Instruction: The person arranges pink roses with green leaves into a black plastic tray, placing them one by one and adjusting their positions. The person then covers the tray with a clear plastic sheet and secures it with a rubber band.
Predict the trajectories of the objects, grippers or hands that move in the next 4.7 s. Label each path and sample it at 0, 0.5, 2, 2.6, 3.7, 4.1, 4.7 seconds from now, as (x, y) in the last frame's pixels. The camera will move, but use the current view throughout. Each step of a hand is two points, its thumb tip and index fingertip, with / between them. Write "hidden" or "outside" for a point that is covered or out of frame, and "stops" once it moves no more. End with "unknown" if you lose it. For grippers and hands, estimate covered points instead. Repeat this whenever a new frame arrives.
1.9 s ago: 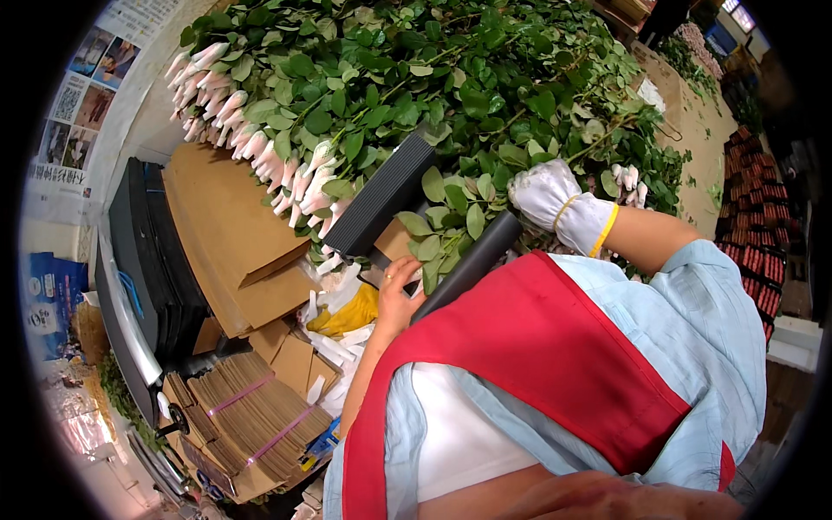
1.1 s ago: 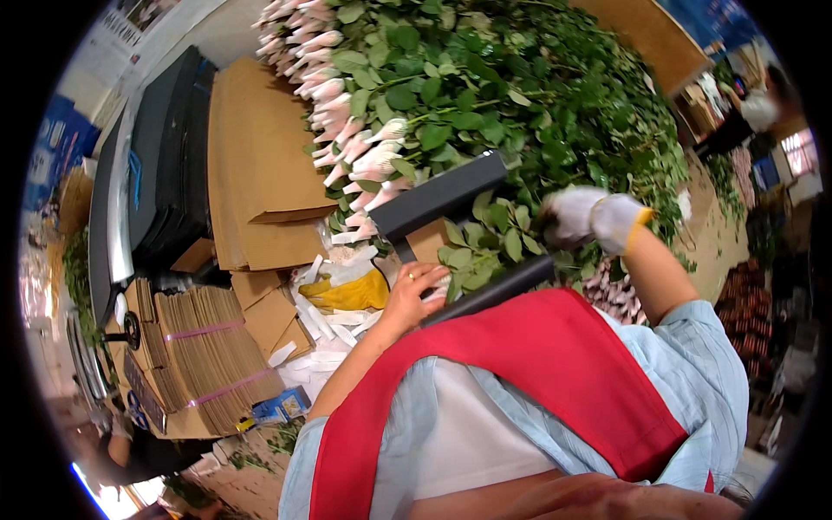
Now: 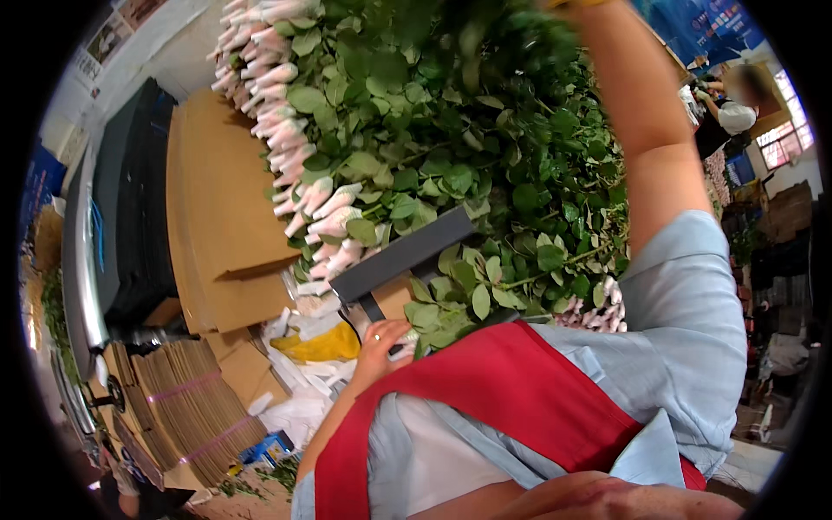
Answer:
pink rose in net sleeve: hidden hidden hidden (319, 65) outside (359, 133) hidden
right hand: outside outside (495, 163)/(497, 157) (306, 144)/(316, 136) outside (349, 156)/(341, 142) unknown

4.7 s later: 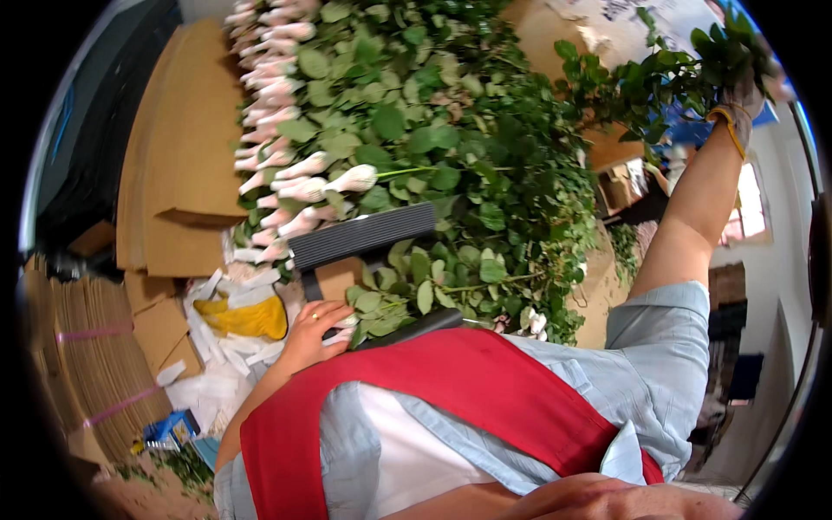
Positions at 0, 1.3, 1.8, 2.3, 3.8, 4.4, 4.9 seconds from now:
bunch of pink roses: (410, 289) (353, 368) (392, 286) (396, 296) (379, 306) (374, 301) (370, 302)
pink rose in net sleeve: (695, 75) (291, 314) hidden hidden hidden hidden hidden
left hand: (345, 345)/(352, 311) (290, 402)/(260, 383) (340, 325)/(326, 287) (337, 312)/(336, 306) (354, 337)/(354, 311) (351, 320)/(349, 292) (349, 304)/(342, 273)
right hand: (737, 50)/(744, 48) (284, 297)/(265, 295) (544, 221)/(530, 195) (399, 295)/(391, 280) (390, 291)/(374, 274) (379, 276)/(354, 260) (377, 254)/(368, 242)

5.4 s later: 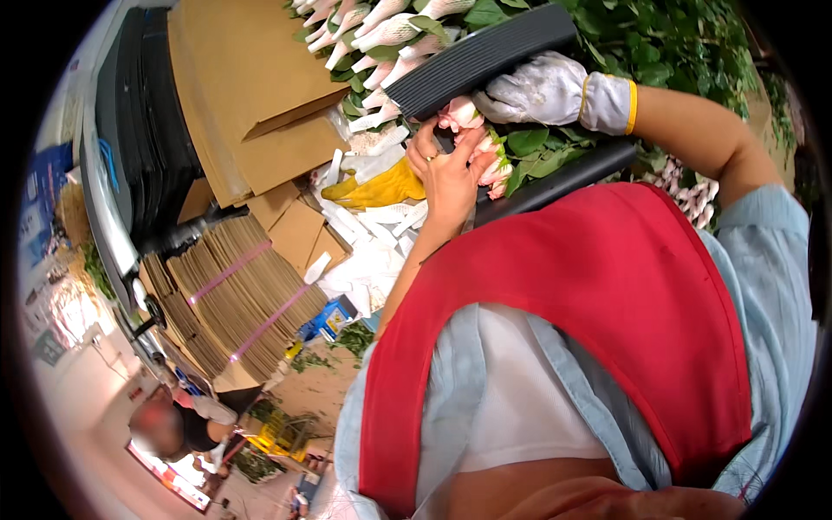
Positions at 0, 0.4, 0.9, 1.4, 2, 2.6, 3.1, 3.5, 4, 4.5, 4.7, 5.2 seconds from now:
bunch of pink roses: (520, 146) (515, 144) (528, 126) (510, 130) (513, 132) (537, 110) hidden hidden hidden hidden hidden hidden
black corrugated wrapping sheet: (562, 179) (562, 179) (562, 179) (562, 179) (562, 179) (562, 179) (495, 143) (523, 129) (614, 148) (471, 152) (568, 147) (534, 122)
small brown cardboard piece: hidden hidden hidden hidden hidden hidden (300, 224) (300, 224) (492, 190) (503, 131) (506, 132) (487, 130)
left hand: (494, 158)/(482, 134) (486, 147)/(471, 116) (499, 173)/(488, 138) (509, 165)/(488, 127) (513, 167)/(488, 129) (508, 161)/(481, 126) (466, 154)/(462, 134) (459, 92)/(442, 73) (439, 95)/(431, 101) (435, 117)/(423, 132) (499, 173)/(474, 151) (504, 192)/(504, 142)
right hand: (510, 96)/(480, 94) (518, 98)/(489, 86) (688, 183)/(693, 168) (530, 134)/(529, 124) (516, 109)/(518, 98) (686, 212)/(684, 200) (522, 162)/(466, 122) (360, 225)/(345, 208) (495, 180)/(485, 167) (519, 123)/(533, 114) (518, 123)/(534, 118) (565, 100)/(555, 90)

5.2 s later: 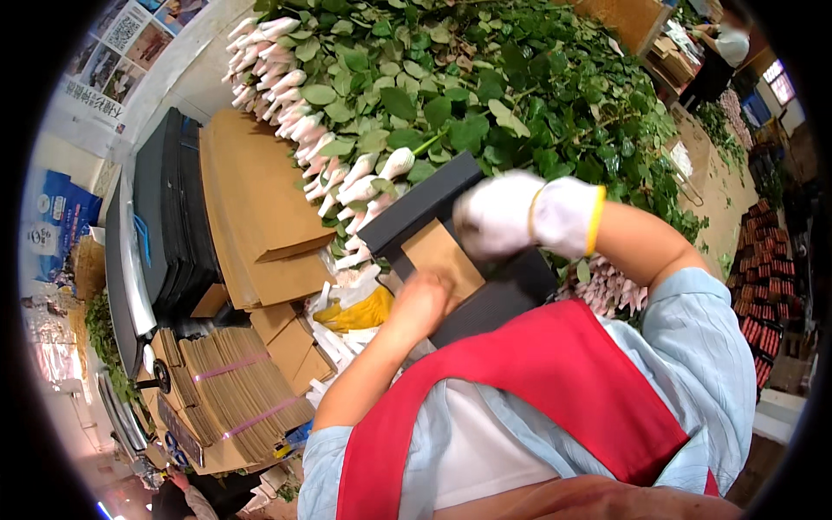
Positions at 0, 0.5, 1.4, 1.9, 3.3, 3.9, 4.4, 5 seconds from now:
small brown cardboard piece: (442, 260) (436, 269) (434, 270) (436, 258) (440, 262) (430, 245) stops
pair of sleeved roses: hidden hidden hidden hidden (606, 28) (494, 243) (486, 246) (497, 245)
left hand: (457, 307)/(453, 267) (469, 320)/(474, 300) (445, 296)/(449, 279) (448, 287)/(449, 278) (435, 270)/(445, 264) (445, 300)/(450, 270) (449, 300)/(450, 277) (450, 305)/(442, 267)
right hand: (487, 223)/(481, 218) (466, 137)/(448, 127) outside (415, 76)/(386, 60) (554, 37)/(516, 11) (539, 229)/(526, 212) (507, 85)/(504, 83) (477, 131)/(457, 124)

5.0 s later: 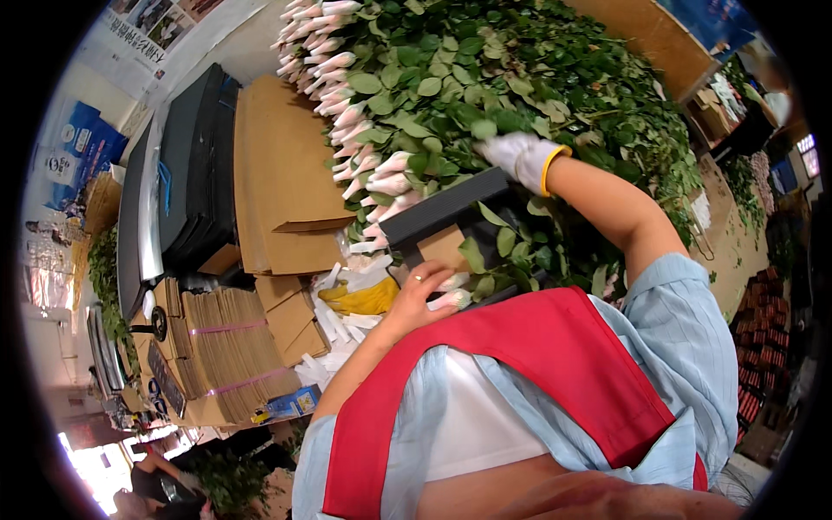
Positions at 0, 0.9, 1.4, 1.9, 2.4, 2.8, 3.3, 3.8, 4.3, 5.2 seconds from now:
pair of sleeved roses: (504, 260) (508, 253) (483, 266) (476, 273) (478, 256) (496, 260) (495, 264) (495, 268) (477, 277) hidden
leafy rose in net sleeve: hidden hidden hidden hidden (435, 19) (388, 21) (442, 73) (427, 63) (480, 250) (506, 248)
left hand: (452, 309)/(450, 272) (454, 311)/(463, 292) (438, 308)/(447, 292) (423, 306)/(435, 296) (434, 302)/(436, 279) (450, 307)/(445, 273) (451, 313)/(449, 286) (450, 309)/(437, 275) (438, 298)/(438, 277) (457, 296)/(456, 285)
right hand: (503, 149)/(485, 139) outside (404, 22)/(406, 21) (389, 61)/(386, 56) (420, 19)/(413, 13) (434, 13)/(421, 2) (464, 61)/(463, 61) (530, 44)/(527, 44) (521, 233)/(522, 229) (557, 230)/(548, 225)

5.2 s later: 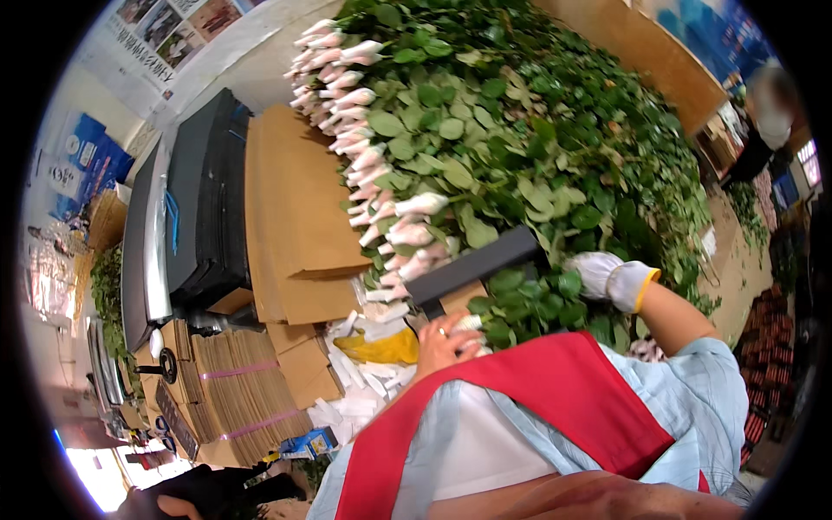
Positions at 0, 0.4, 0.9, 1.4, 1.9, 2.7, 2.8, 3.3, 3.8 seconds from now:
pink rose in net sleeve: (416, 49) (412, 48) (481, 145) (463, 160) (463, 160) (463, 160) (463, 160) (463, 160) hidden
pink rose in net sleeve: hidden hidden hidden (401, 18) (426, 156) (509, 283) (508, 281) (517, 286) (515, 301)
pink rose in net sleeve: hidden hidden hidden hidden hidden hidden hidden (398, 17) (516, 216)
left hand: (476, 347)/(476, 337) (470, 353)/(468, 330) (472, 357)/(476, 339) (464, 354)/(456, 330) (467, 350)/(461, 320) (470, 341)/(471, 320) (471, 339)/(475, 320) (470, 343)/(480, 317) (466, 325)/(459, 290)
right hand: (577, 281)/(568, 274) (464, 68)/(461, 53) (552, 134)/(544, 129) (415, 48)/(405, 33) (457, 124)/(434, 114) (500, 194)/(498, 190) (450, 64)/(448, 65) outside (603, 179)/(579, 162)

